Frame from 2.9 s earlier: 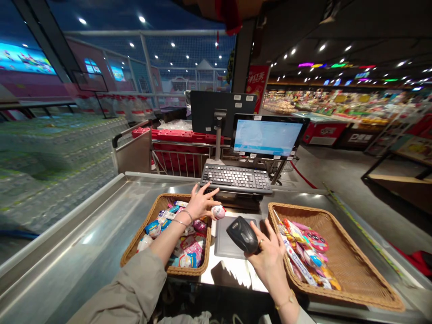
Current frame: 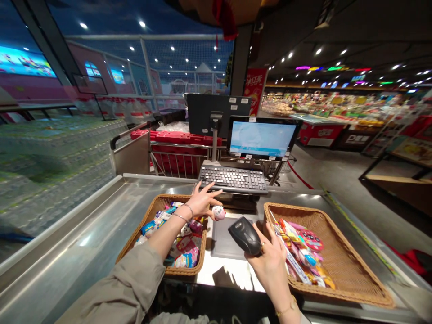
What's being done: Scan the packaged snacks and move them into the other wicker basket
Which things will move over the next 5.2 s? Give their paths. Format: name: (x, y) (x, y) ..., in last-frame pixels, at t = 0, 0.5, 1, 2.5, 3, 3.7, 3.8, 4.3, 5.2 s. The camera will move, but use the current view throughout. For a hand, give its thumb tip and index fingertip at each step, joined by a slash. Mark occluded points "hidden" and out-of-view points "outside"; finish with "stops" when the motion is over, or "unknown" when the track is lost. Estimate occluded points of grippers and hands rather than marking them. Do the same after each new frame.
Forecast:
black handheld barcode scanner: (245, 236) (272, 238) (309, 248) (302, 240) (259, 225) (236, 219) (235, 219) (231, 221) hidden
pink and white candy egg: (219, 212) (242, 213) (267, 219) hidden hidden hidden hidden hidden hidden
left hand: (216, 217)/(222, 206) (241, 219)/(245, 207) (263, 225)/(271, 213) (263, 213)/(268, 200) (226, 215)/(228, 201) (186, 226)/(188, 212) (183, 228)/(186, 214) (186, 255)/(188, 239) (195, 261)/(190, 259)
right hand: (252, 249)/(249, 233) (277, 251)/(280, 235) (307, 257)/(316, 252) (304, 250)/(311, 243) (264, 234)/(265, 224) (241, 229)/(240, 221) (239, 229)/(239, 221) (234, 230)/(234, 225) unknown

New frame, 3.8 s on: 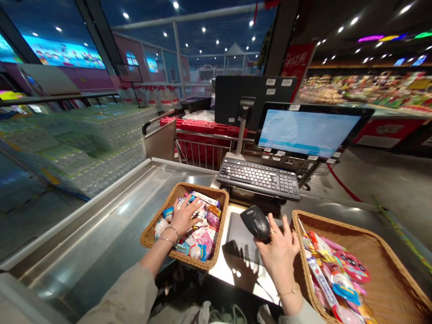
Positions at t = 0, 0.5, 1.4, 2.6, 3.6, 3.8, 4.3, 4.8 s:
black handheld barcode scanner: (257, 223) (251, 224) hidden (259, 223) (262, 226) (262, 227) (258, 231) (264, 237)
white oval candy egg: hidden hidden hidden hidden (223, 219) (221, 218) (226, 215) (239, 210)
left hand: (200, 219)/(203, 205) (201, 246)/(204, 231) (208, 254)/(204, 250) (202, 247)/(202, 235) (218, 228)/(219, 213) (214, 227)/(216, 212) (218, 221)/(221, 208) (230, 217)/(234, 202)

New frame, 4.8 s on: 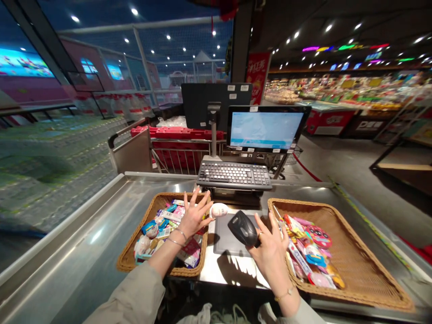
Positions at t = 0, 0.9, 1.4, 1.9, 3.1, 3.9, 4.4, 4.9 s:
black handheld barcode scanner: (243, 229) (246, 232) (247, 233) (246, 232) (246, 233) (260, 231) (298, 243) (346, 262)
white oval candy egg: (219, 210) (225, 208) (224, 206) (223, 201) (219, 201) (228, 198) (262, 203) (292, 217)
left hand: (212, 218)/(214, 203) (216, 214)/(219, 200) (216, 212)/(218, 198) (217, 210)/(215, 196) (210, 208)/(212, 195) (218, 205)/(220, 192) (250, 209)/(254, 195) (275, 219)/(282, 205)
right hand: (253, 240)/(249, 233) (255, 240)/(250, 231) (254, 239)/(250, 229) (255, 240)/(251, 230) (251, 242)/(249, 230) (270, 241)/(268, 227) (307, 258)/(309, 241) (350, 276)/(362, 264)

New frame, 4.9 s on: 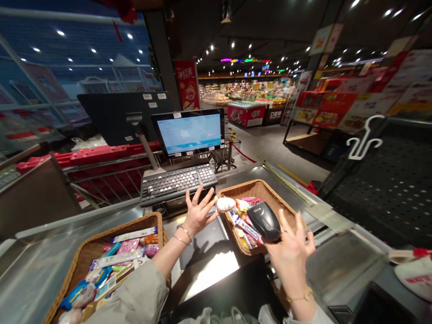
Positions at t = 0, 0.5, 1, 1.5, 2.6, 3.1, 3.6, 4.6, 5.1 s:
black handheld barcode scanner: (264, 221) (282, 224) (263, 219) (227, 218) (179, 237) (176, 240) (179, 240) (181, 239) (183, 238)
white oval candy egg: (226, 204) (250, 210) hidden hidden (256, 222) stops
left hand: (218, 211)/(219, 198) (239, 212)/(242, 198) (225, 207)/(227, 193) (184, 219)/(183, 206) (81, 301)/(76, 281) (86, 311)/(87, 303) (92, 301)/(92, 304) (85, 307)/(83, 309) (83, 303)/(88, 300)
right hand: (267, 230)/(272, 218) (283, 234)/(290, 222) (265, 228)/(270, 217) (229, 226)/(232, 213) (185, 244)/(186, 239) (181, 248)/(184, 243) (183, 248)/(186, 244) (187, 247)/(187, 241) (189, 246)/(189, 240)

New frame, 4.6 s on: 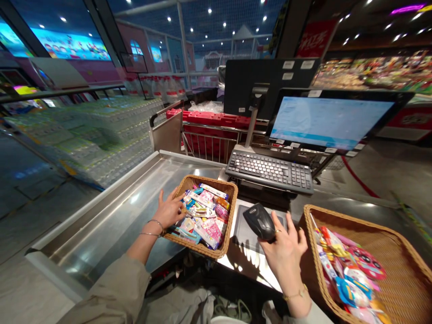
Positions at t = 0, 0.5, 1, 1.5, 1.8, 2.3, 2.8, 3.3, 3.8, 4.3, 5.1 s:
black handheld barcode scanner: (260, 222) (262, 224) (263, 224) (263, 224) (262, 224) (263, 226) (271, 229) (280, 232) (281, 234) (281, 236) (298, 241)
thin brown snack stick pack: hidden (196, 212) (196, 212) (195, 213) (194, 214) (205, 211) (237, 202) (250, 202) (251, 202) (252, 202) (263, 201)
left hand: (184, 213)/(182, 213) (183, 210)/(185, 210) (185, 216)/(184, 212) (188, 207)/(180, 212) (188, 211)/(182, 214) (203, 205)/(202, 204) (230, 202)/(228, 200) (243, 201)/(240, 200) (244, 201)/(241, 199) (243, 200)/(242, 199) (255, 200)/(253, 197)
right hand: (265, 234)/(265, 229) (267, 236)/(268, 230) (268, 237)/(268, 230) (268, 237)/(268, 228) (267, 236)/(268, 229) (270, 237)/(269, 230) (279, 238)/(277, 232) (290, 244)/(286, 236) (291, 246)/(287, 239) (290, 247)/(288, 244) (308, 254)/(307, 239)

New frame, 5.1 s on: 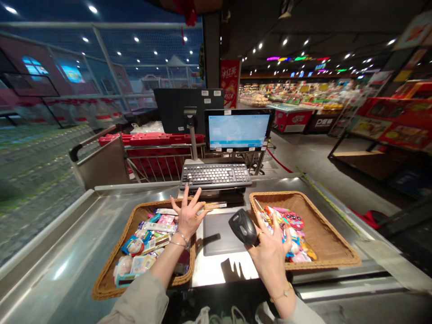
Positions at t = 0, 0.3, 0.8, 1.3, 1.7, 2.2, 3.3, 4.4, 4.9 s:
black handheld barcode scanner: (244, 228) (256, 229) (278, 233) (312, 239) (322, 244) (296, 232) (227, 223) (210, 227) (211, 228)
thin brown snack stick pack: (215, 205) (227, 205) (249, 207) (267, 213) (277, 230) hidden hidden hidden hidden
left hand: (207, 208)/(206, 206) (220, 207)/(218, 204) (241, 207)/(238, 204) (259, 211)/(256, 208) (274, 218)/(275, 208) (253, 211)/(249, 194) (184, 227)/(176, 212) (142, 254)/(138, 238) (141, 260)/(147, 252)
right hand: (251, 235)/(249, 224) (266, 238)/(263, 223) (287, 242)/(288, 230) (317, 249)/(319, 243) (328, 254)/(331, 248) (299, 241)/(303, 233) (233, 233)/(233, 224) (214, 234)/(216, 229) (215, 234)/(216, 230)

